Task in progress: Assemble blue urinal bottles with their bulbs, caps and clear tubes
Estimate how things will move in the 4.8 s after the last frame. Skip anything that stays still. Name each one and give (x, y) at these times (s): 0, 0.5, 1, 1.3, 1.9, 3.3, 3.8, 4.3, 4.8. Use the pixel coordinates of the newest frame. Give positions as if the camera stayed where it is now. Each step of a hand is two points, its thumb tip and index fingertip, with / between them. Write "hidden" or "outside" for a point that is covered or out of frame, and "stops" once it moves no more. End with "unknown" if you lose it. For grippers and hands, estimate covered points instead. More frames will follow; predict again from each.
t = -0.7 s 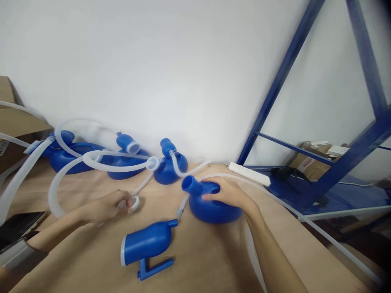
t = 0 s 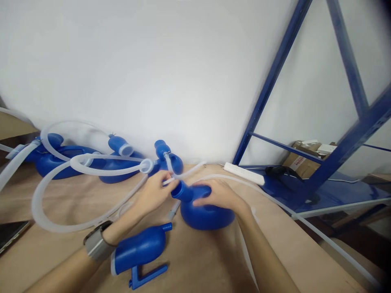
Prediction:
blue bulb cup with handle: (141, 248) (141, 248) (141, 248) (141, 248) (140, 243) (142, 226) (137, 213) (132, 222) (134, 221)
blue urinal bottle: (206, 210) (206, 210) (207, 209) (207, 209) (213, 206) stops
white plastic ring: (169, 181) (181, 190) (179, 189) (178, 189) (185, 189) stops
translucent round lid: hidden (129, 210) (129, 210) (127, 214) (124, 221) (120, 223) (121, 226) (117, 232) (117, 232)
left hand: (178, 177)/(170, 186) (185, 190)/(185, 178) (190, 193)/(195, 177) (180, 198)/(178, 169) (130, 223)/(131, 213) (142, 229)/(142, 187) (139, 217)/(148, 194) (134, 223)/(148, 207) (132, 221)/(145, 213)
right hand: (193, 203)/(192, 185) (192, 204)/(192, 185) (191, 205)/(191, 184) (194, 203)/(193, 184) (144, 271)/(131, 223) unknown

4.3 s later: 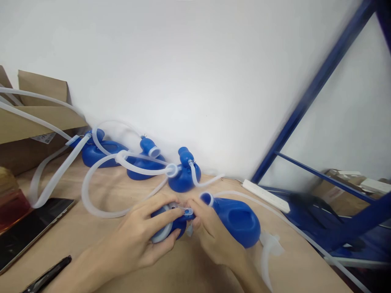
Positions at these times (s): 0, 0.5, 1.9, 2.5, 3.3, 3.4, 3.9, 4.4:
blue bulb cup with handle: (174, 222) (174, 222) (163, 199) stops
blue urinal bottle: (237, 221) (237, 221) (237, 221) (237, 221) (234, 236) stops
translucent round lid: (161, 229) (160, 228) (149, 204) stops
clear tube with screw cap: (266, 262) (266, 262) (273, 270) (222, 199) (169, 236) (169, 238) (173, 247) (165, 248)
left hand: (173, 224)/(187, 212) (171, 221)/(184, 217) (212, 244)/(216, 239) (210, 192)/(206, 180) (198, 204)/(207, 205) (201, 207)/(206, 207) (208, 226)/(213, 203) (206, 232)/(214, 207)
right hand: (189, 212)/(177, 217) (187, 210)/(178, 222) (276, 257)/(263, 228) (209, 204)/(213, 180) (226, 234)/(220, 207) (226, 236)/(220, 208) (226, 241)/(219, 211) (228, 242)/(221, 192)

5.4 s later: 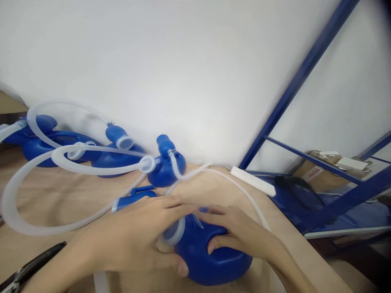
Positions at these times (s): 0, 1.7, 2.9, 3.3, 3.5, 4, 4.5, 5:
blue bulb cup with handle: (133, 200) (133, 200) (112, 209) (86, 220) (85, 210) (83, 195) (90, 193) (114, 181)
blue urinal bottle: (211, 251) (206, 247) (251, 247) stops
translucent round lid: (115, 206) (115, 206) (107, 196) (84, 201) (84, 195) (74, 187) (78, 184) (96, 180)
clear tube with screw cap: (101, 281) hidden (160, 202) (160, 202) (160, 202) (146, 215) (141, 221) (145, 228)
right hand: (204, 255)/(188, 212) (205, 262)/(193, 231) unknown

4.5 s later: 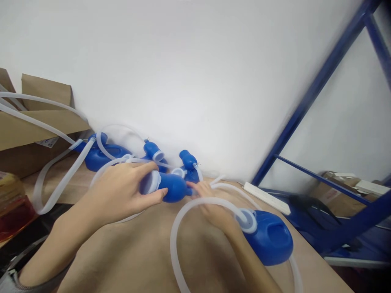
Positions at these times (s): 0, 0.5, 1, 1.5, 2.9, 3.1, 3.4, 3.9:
blue bulb cup with handle: (172, 187) (187, 181) (196, 186) (185, 176) (177, 175) stops
translucent round lid: (152, 183) (165, 181) (179, 192) (165, 177) (158, 176) stops
clear tube with screw cap: (179, 218) (185, 221) (184, 225) (183, 233) (184, 228) stops
left hand: (164, 186)/(154, 177) (184, 189)/(170, 177) (191, 196)/(185, 175) (182, 182)/(174, 164) (174, 183)/(171, 164) stops
right hand: (193, 194)/(185, 183) (214, 182)/(200, 184) (214, 177)/(203, 188) (216, 175)/(208, 178) (196, 185)/(193, 196) stops

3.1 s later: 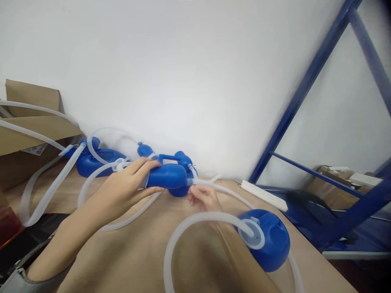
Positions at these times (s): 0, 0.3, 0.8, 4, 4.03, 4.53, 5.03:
blue bulb cup with handle: (167, 177) (168, 178) (169, 177) (186, 209) (186, 209) (174, 190) (201, 201)
clear tube with screw cap: (176, 233) (177, 233) (178, 231) (245, 221) (238, 212) (240, 231) (267, 230)
left hand: (163, 186)/(160, 166) (164, 187)/(161, 166) (164, 187)/(160, 167) (179, 182)/(173, 195) (178, 182)/(173, 195) (161, 164)/(165, 175) (185, 178)/(185, 190)
right hand: (190, 187)/(189, 196) (188, 190)/(187, 198) (191, 188)/(189, 196) (247, 261)/(228, 230) (250, 256)/(230, 222) (245, 230)/(226, 237) (251, 217)/(247, 222)

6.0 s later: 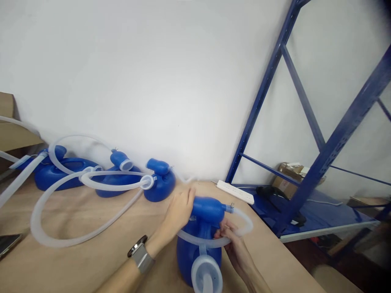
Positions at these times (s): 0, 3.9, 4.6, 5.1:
blue bulb cup with handle: (208, 210) (203, 172) stops
clear tube with screw cap: (241, 233) (177, 205) stops
blue urinal bottle: (159, 186) (103, 236) (116, 233) (117, 237)
blue bulb cup with handle: (158, 167) (120, 194) (134, 195) (137, 200)
clear tube with screw cap: (35, 221) (25, 180) (30, 185) (19, 201)
left hand: (195, 195)/(197, 193) (102, 209)/(108, 212) (107, 186)/(98, 191) (104, 188)/(101, 191)
right hand: (218, 226)/(219, 228) (124, 232)/(129, 202) (139, 221)/(139, 203) (141, 227)/(142, 209)

